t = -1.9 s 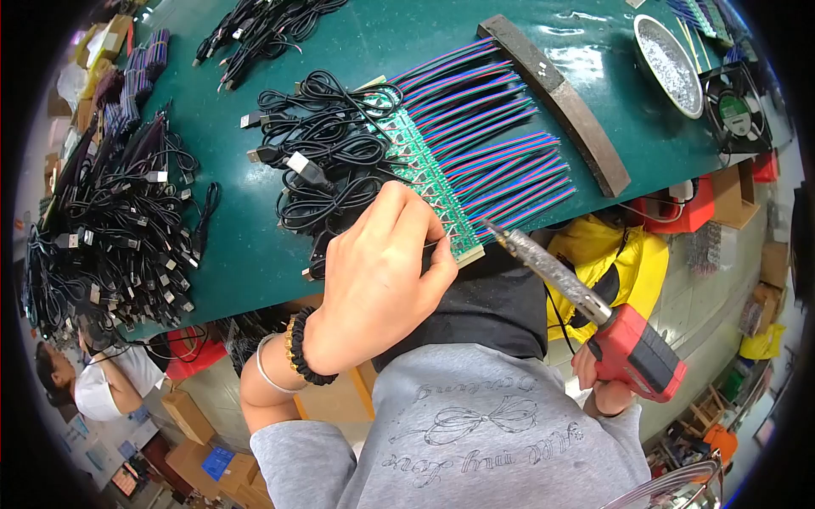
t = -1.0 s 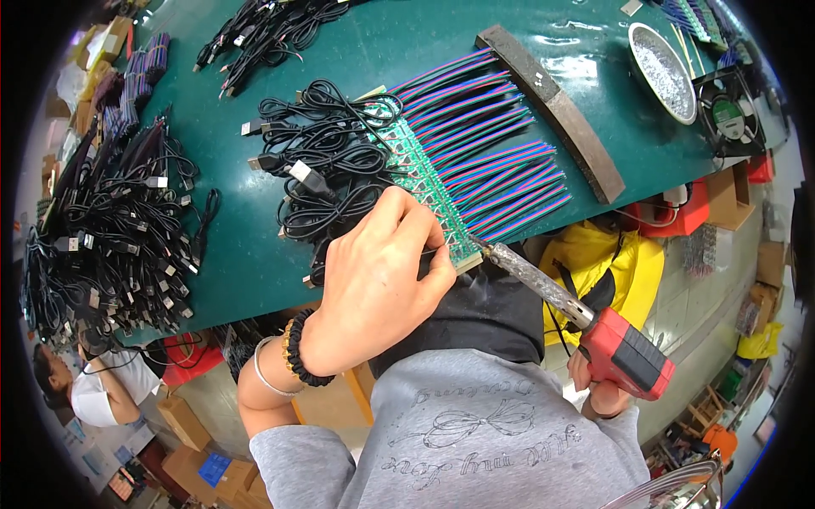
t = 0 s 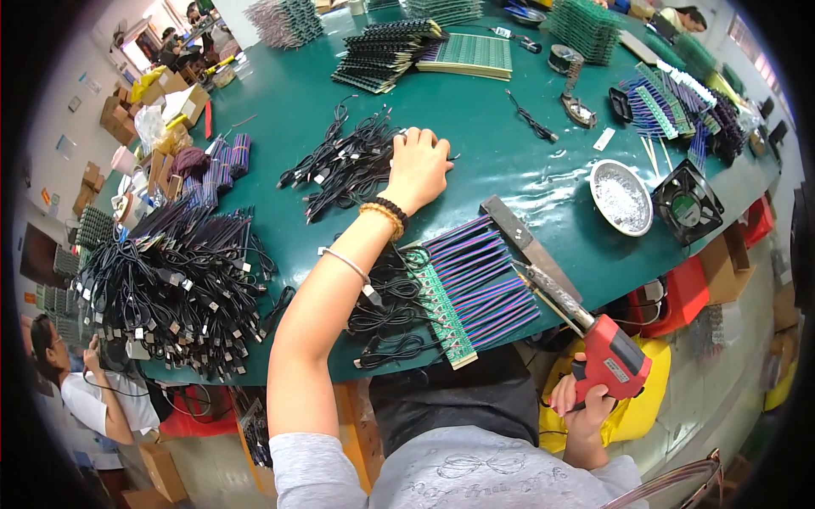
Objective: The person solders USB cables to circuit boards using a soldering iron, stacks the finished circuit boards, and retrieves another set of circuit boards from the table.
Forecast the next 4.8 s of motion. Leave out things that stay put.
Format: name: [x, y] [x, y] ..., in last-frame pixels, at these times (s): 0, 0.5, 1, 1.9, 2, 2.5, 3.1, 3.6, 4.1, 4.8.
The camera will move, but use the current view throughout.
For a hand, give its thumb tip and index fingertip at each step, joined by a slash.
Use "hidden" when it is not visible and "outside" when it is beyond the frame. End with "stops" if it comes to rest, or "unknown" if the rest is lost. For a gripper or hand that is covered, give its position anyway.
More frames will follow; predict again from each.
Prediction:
red soldering gun: [599, 336] [579, 320] [520, 330] [586, 415] [586, 414] [590, 416] [585, 414] [594, 404] [591, 424] [575, 427]
black USB cable: [439, 155] [497, 326] [479, 375] [451, 355] [451, 357] [452, 355] [452, 355] [462, 348] hidden hidden
left hand: [446, 163]/[443, 149] [478, 334]/[485, 327] [472, 377]/[471, 374] [453, 357]/[448, 357] [453, 357]/[448, 356] [453, 358]/[446, 358] [453, 356]/[446, 358] [449, 354]/[446, 348] [443, 348]/[440, 344] [450, 347]/[448, 344]
right hand: [605, 389]/[577, 352] [529, 375]/[546, 330] [487, 380]/[491, 369] [578, 449]/[575, 455] [576, 449]/[572, 457] [572, 456]/[572, 452] [567, 448]/[565, 438] [604, 446]/[569, 418] [585, 467]/[570, 462] [566, 462]/[565, 461]

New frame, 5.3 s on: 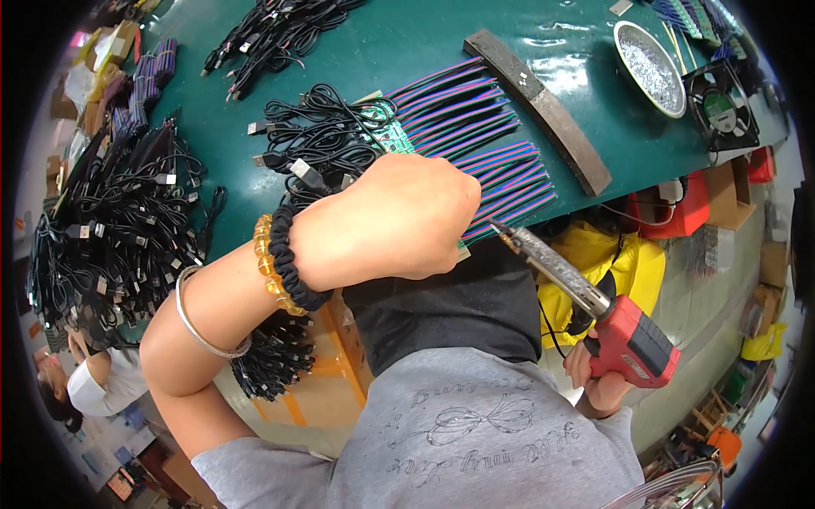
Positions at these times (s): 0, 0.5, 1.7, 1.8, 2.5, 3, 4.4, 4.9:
red soldering gun: [616, 319] [660, 285] [689, 238] [687, 226] [673, 191] hidden [644, 224] [498, 143]
green circuit board strip with ribbon wires: [393, 140] [414, 187] [244, 323] [238, 334] [226, 346] [226, 346] hidden hidden
black USB cable: hidden hidden hidden hidden hidden hidden [299, 149] [318, 251]
left hand: [428, 242]/[421, 237] [376, 129]/[360, 103] [237, 338]/[236, 340] [232, 348]/[227, 348] [280, 70]/[241, 50] [293, 44]/[287, 42] [283, 172]/[283, 152] [432, 258]/[433, 245]
right hand: [621, 385]/[584, 334] [657, 363]/[623, 289] [673, 280]/[654, 225] [676, 274]/[651, 219] [671, 251]/[630, 200] [671, 188]/[621, 217] [584, 279]/[599, 215] [463, 255]/[462, 229]

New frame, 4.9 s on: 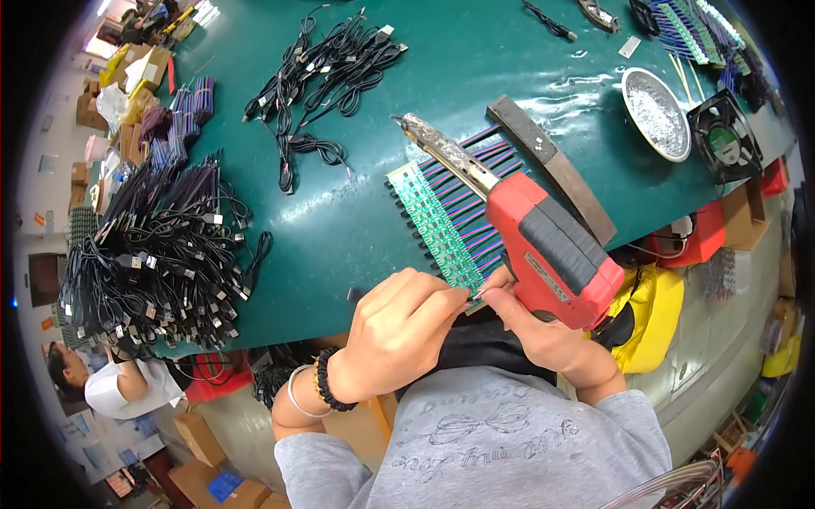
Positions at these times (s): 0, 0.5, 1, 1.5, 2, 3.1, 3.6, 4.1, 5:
red soldering gun: [516, 206] [591, 241] [570, 251] [559, 258] [571, 260] [573, 266] [599, 242] [603, 255] [527, 237]
black USB cable: [359, 296] [367, 204] [363, 198] [367, 200] [368, 201] [372, 200] [337, 196] stops
black USB cable: hidden hidden hidden hidden hidden hidden [289, 136] [211, 177] [485, 292]
left hand: [458, 305]/[459, 296] [392, 196]/[385, 191] [391, 191]/[384, 187] [392, 193]/[386, 187] [393, 193]/[386, 187] [393, 193]/[389, 186] [290, 147]/[283, 145] [222, 150]/[215, 154] [475, 298]/[471, 288]
right hand: [484, 304]/[483, 282] [540, 313]/[540, 283] [585, 314]/[553, 327] [548, 314]/[552, 330] [559, 323]/[557, 329] [557, 316]/[556, 326] [606, 318]/[572, 260] [603, 329]/[572, 265] [496, 307]/[516, 256]

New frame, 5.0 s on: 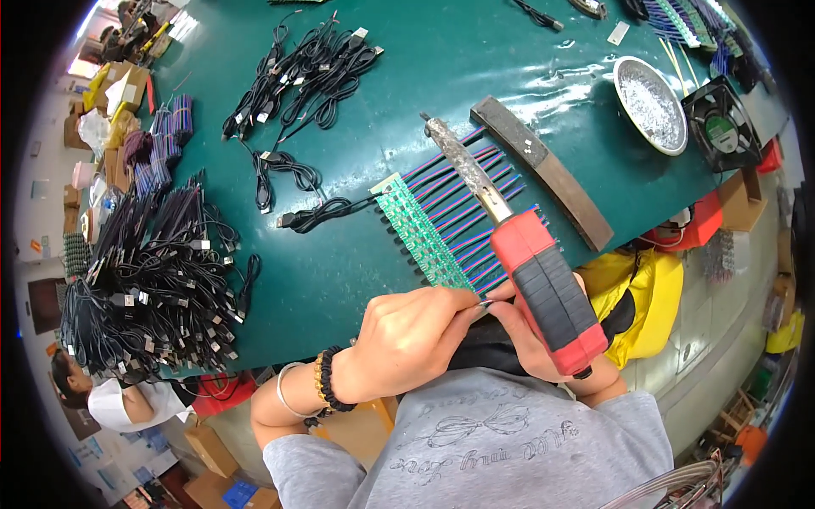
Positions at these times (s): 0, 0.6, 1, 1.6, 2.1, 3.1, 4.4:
red soldering gun: [522, 244] [568, 226] [606, 219] [585, 265] [574, 275] [575, 266] [591, 259]
black USB cable: [481, 304] [481, 311] [430, 267] [371, 216] [374, 218] [378, 220] hidden
left hand: [470, 311]/[466, 303] [461, 322]/[466, 310] [420, 265]/[422, 256] [387, 213]/[378, 208] [388, 214]/[377, 211] [394, 213]/[382, 210] [361, 196]/[357, 186]
right hand: [493, 317]/[512, 265] [517, 310]/[517, 282] [553, 291]/[562, 239] [591, 334]/[573, 334] [565, 327]/[564, 317] [587, 336]/[564, 331] [604, 336]/[572, 277]

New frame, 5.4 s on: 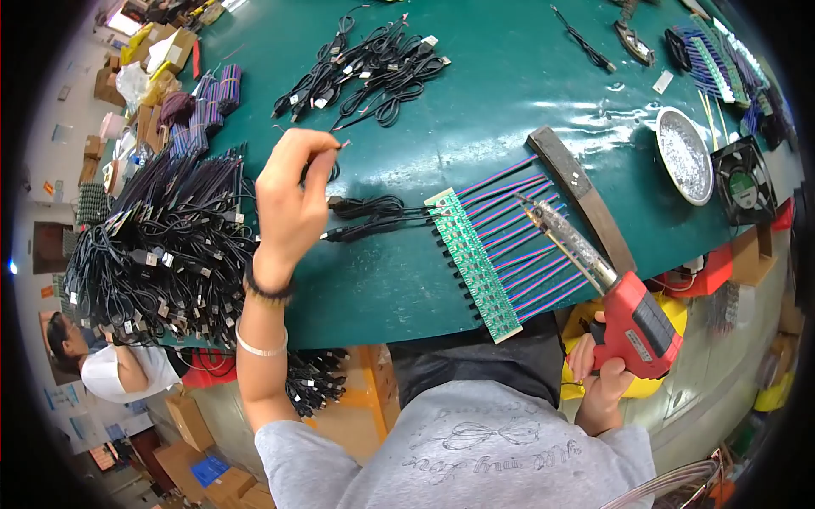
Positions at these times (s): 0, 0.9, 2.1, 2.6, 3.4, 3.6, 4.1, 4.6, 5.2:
red soldering gun: [625, 298] [574, 268] [615, 319] [591, 308] [592, 304] [597, 305] [587, 316] stops
black USB cable: [329, 165] [514, 333] [427, 222] [430, 210] [430, 207] [428, 213] [431, 226] stops
left hand: [338, 161]/[342, 157] [502, 343]/[505, 336] [434, 222]/[430, 214] stops
right hand: [613, 367]/[596, 304] [522, 341]/[522, 330] [566, 377]/[561, 363] [581, 361]/[567, 338] [586, 370]/[566, 323] [590, 375]/[570, 320] [578, 377]/[564, 353] [577, 371]/[569, 348] [575, 372]/[570, 343]

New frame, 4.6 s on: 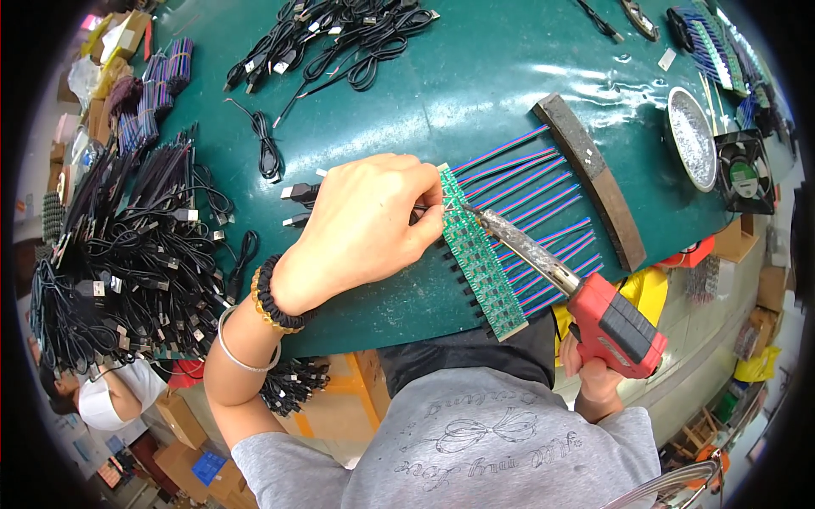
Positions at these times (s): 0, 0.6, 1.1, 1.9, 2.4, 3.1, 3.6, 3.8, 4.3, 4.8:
red soldering gun: [590, 302] [588, 300] [585, 299] [616, 289] [625, 288] [603, 262] [580, 255] [583, 255] [577, 263] [588, 305]
black USB cable: [420, 209] [418, 205] [412, 206] [402, 206] [359, 179] stops
black USB cable: [321, 65] [321, 65] [321, 65] [321, 65] [314, 73] [501, 303] [519, 325] [521, 325] [514, 326] [502, 337]
right hand: [580, 360]/[569, 333] [576, 360]/[568, 327] [567, 355]/[559, 347] [623, 365]/[586, 292] [626, 356]/[595, 294] [551, 327]/[551, 300] [529, 330]/[530, 318] [532, 332]/[533, 319] [526, 337]/[528, 321] [522, 348]/[542, 300]

